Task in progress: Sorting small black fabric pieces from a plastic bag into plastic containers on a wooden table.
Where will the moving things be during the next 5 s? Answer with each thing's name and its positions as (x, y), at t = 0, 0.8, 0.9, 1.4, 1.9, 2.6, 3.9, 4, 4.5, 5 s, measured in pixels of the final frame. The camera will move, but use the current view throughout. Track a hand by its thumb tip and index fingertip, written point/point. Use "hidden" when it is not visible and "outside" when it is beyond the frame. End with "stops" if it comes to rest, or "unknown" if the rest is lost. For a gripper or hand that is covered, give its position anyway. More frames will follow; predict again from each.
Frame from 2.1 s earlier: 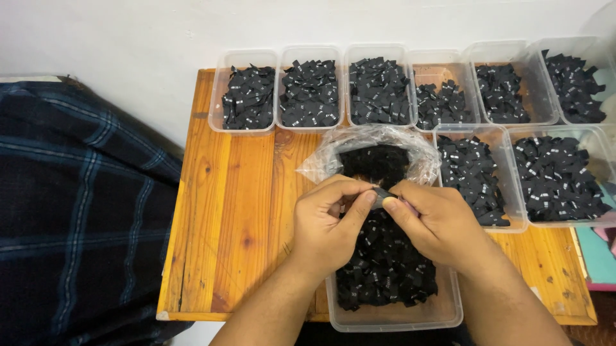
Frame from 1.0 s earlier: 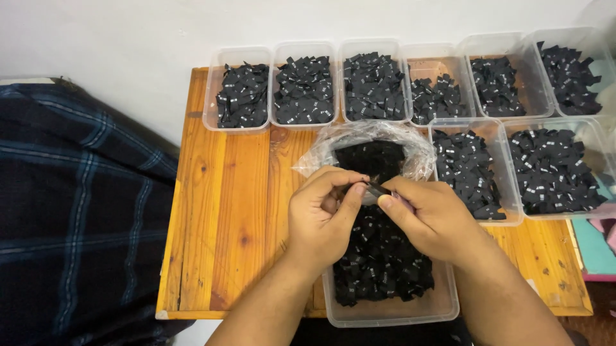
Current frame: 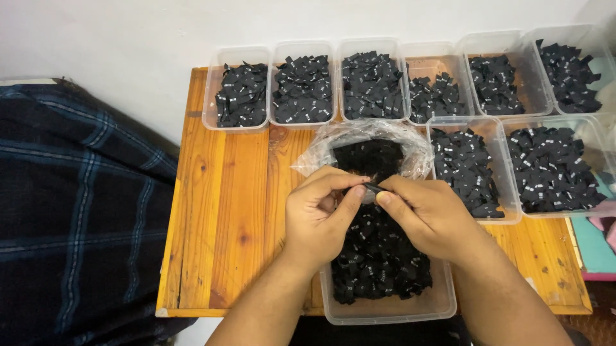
pink-handled thread snips: (388, 192) (402, 193) (396, 189) (411, 190) (408, 192) (410, 194) (413, 188) (413, 188) (417, 190) (407, 185)
small black fabric label: (366, 185) (369, 185) (373, 183) (372, 184) (372, 192) (379, 199) (382, 192) (380, 191) (382, 194) (366, 183)
left hand: (364, 185)/(369, 178) (367, 184)/(377, 175) (365, 184)/(373, 173) (375, 190)/(369, 163) (374, 198)/(371, 171) (376, 207)/(367, 163) (382, 196)/(382, 186) (382, 194)/(382, 184) (380, 195)/(382, 181) (361, 186)/(366, 179)
right hand: (383, 190)/(373, 201) (394, 198)/(372, 182) (395, 193)/(372, 174) (388, 191)/(380, 173) (387, 197)/(384, 190) (384, 201)/(383, 197) (391, 190)/(388, 188) (389, 190)/(386, 190) (387, 195)/(387, 191) (404, 192)/(387, 185)

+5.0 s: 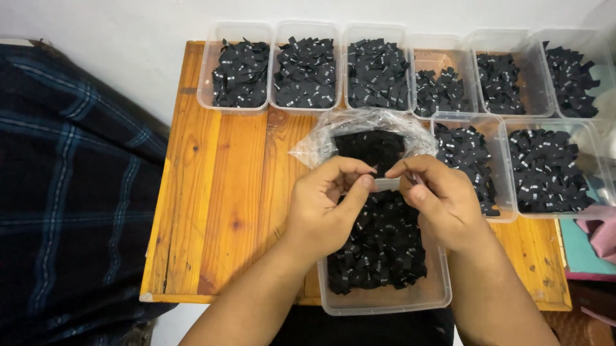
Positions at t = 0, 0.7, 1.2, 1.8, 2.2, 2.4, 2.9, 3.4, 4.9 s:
pink-handled thread snips: (414, 179) (394, 184) stops
right hand: (412, 186)/(393, 177) (387, 190)/(381, 180) stops

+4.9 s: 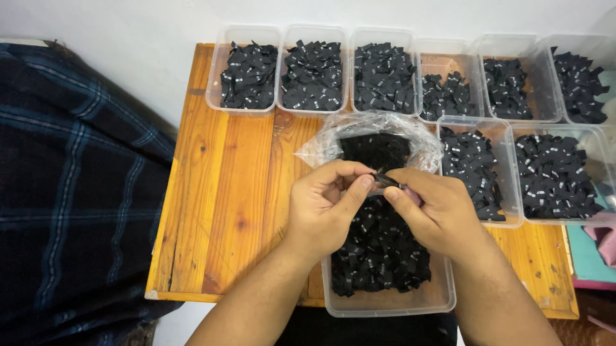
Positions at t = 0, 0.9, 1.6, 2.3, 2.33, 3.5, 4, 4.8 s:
small black fabric label: (373, 175) (376, 179) (377, 179) (380, 185) stops
left hand: (373, 176)/(375, 170) (375, 180)/(377, 177) (375, 180)/(377, 178) (377, 182)/(379, 181) (377, 182)/(379, 181) (379, 184)/(379, 185) stops

